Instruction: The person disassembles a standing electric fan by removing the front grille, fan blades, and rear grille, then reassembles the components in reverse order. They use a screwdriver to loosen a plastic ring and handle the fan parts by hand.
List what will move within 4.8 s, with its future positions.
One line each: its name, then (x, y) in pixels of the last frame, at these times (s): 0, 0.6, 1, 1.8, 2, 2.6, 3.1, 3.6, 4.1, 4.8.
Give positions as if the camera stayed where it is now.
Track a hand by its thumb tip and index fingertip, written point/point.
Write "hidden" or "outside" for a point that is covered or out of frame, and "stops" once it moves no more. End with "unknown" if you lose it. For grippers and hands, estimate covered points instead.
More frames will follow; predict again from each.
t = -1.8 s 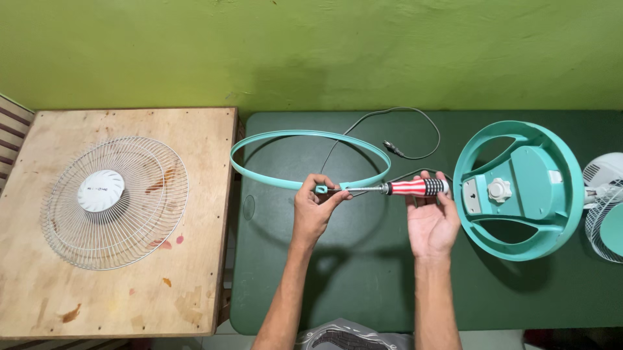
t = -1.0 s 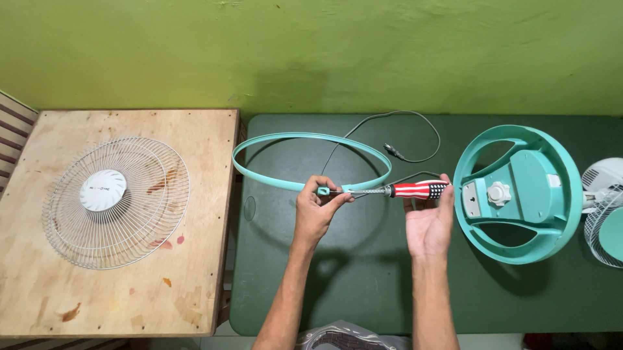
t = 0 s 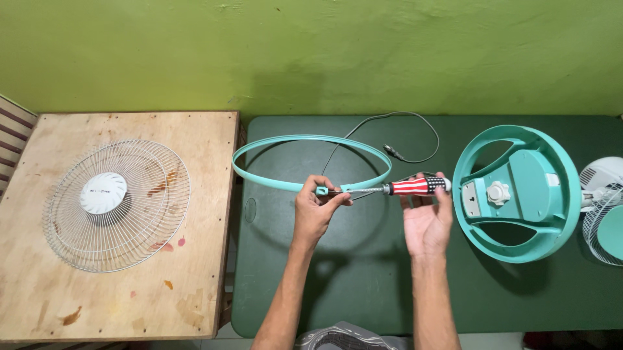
teal plastic grille ring: (311, 164) (311, 164) (312, 166) (323, 170) (330, 173) (330, 172) (311, 162) (302, 157) (289, 159) (302, 157)
flag-patterned screwdriver: (401, 188) (396, 190) (399, 194) (425, 194) (402, 199) (374, 208) (373, 216) (384, 218) stops
small dark screw: (335, 192) (330, 192) (331, 195) (328, 200) (333, 204) (316, 208) (312, 204) hidden hidden hidden
left hand: (345, 194)/(332, 188) (341, 193)/(328, 187) (344, 198)/(330, 189) (347, 201)/(337, 198) (355, 205)/(345, 204) (340, 210)/(328, 211) (326, 205)/(312, 201) (318, 206)/(311, 201) (300, 203)/(304, 198) (306, 195)/(304, 199)
right hand: (438, 191)/(439, 177) (438, 192)/(438, 175) (437, 197)/(442, 181) (442, 193)/(457, 181) (415, 194)/(426, 184) (380, 201)/(395, 195) (402, 196)/(405, 197) (334, 206)/(337, 191) (328, 204)/(331, 197) (321, 203)/(318, 190)

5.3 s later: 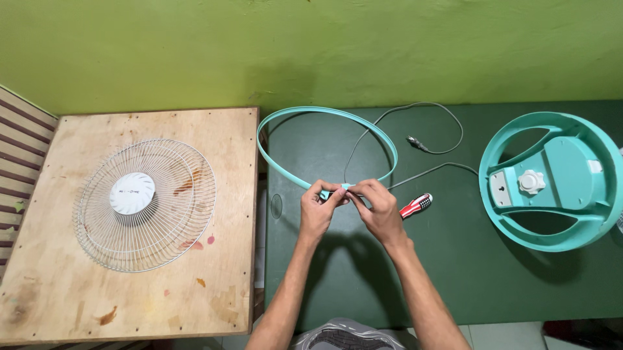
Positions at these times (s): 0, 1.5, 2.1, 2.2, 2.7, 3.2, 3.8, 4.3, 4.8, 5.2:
teal plastic grille ring: (327, 150) (317, 172) (245, 145) (231, 150) (168, 166) (176, 195) (172, 198) (161, 196) stops
left hand: (340, 188)/(340, 190) (272, 202)/(265, 200) (171, 218)/(147, 205) (154, 230)/(130, 216) (75, 256)/(48, 235) (84, 250)/(69, 231) (91, 243)/(71, 227) (51, 233)/(44, 221) (206, 233)/(204, 239) (386, 287)/(362, 297)
right hand: (350, 195)/(352, 188) (387, 189)/(376, 184) (319, 172)/(322, 159) (303, 173)/(304, 160) (229, 186)/(239, 168) (215, 215)/(229, 201) (210, 219)/(221, 202) (212, 223)/(221, 212) (302, 239)/(296, 243) (450, 312)/(441, 322)

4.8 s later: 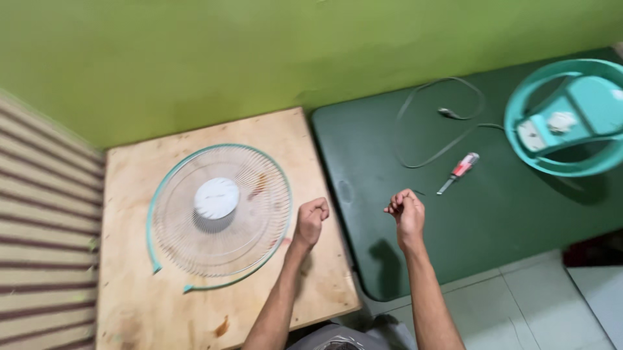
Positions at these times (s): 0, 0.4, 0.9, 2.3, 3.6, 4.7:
left hand: (320, 212)/(321, 217) (501, 211)/(482, 226) outside outside outside outside
right hand: (402, 198)/(400, 202) (558, 217)/(551, 229) outside outside outside outside

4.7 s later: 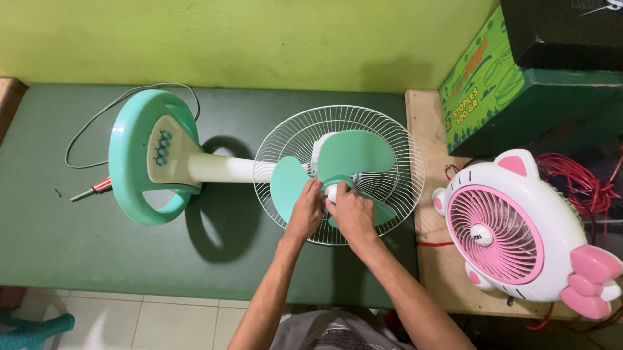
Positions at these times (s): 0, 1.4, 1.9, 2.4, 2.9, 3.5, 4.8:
left hand: (321, 195)/(326, 177) (320, 197)/(323, 182) (322, 195)/(320, 182) (321, 197)/(321, 179) (322, 198)/(322, 186) (323, 198)/(320, 188) (324, 195)/(321, 182)
right hand: (326, 198)/(343, 190) (327, 193)/(341, 206) (325, 194)/(341, 202) (327, 191)/(343, 201) (346, 186)/(331, 207) (344, 185)/(333, 210) (320, 195)/(328, 185)

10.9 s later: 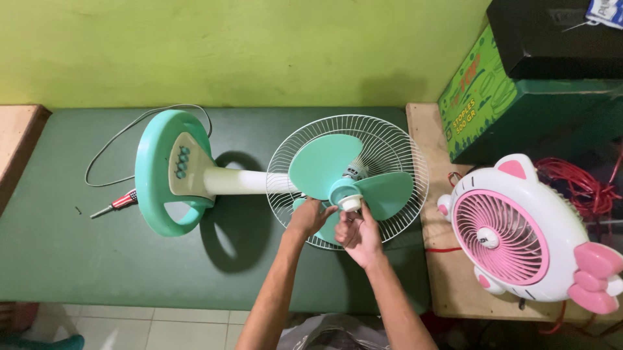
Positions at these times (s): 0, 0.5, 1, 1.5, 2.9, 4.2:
white blade locking cap: (350, 203) (296, 197) (164, 224) (27, 266) outside outside
left hand: (335, 207)/(324, 195) (263, 206)/(266, 203) (130, 245)/(128, 253) outside outside outside
right hand: (365, 200)/(345, 216) (298, 206)/(292, 197) (163, 236)/(166, 228) (26, 278)/(35, 268) outside outside

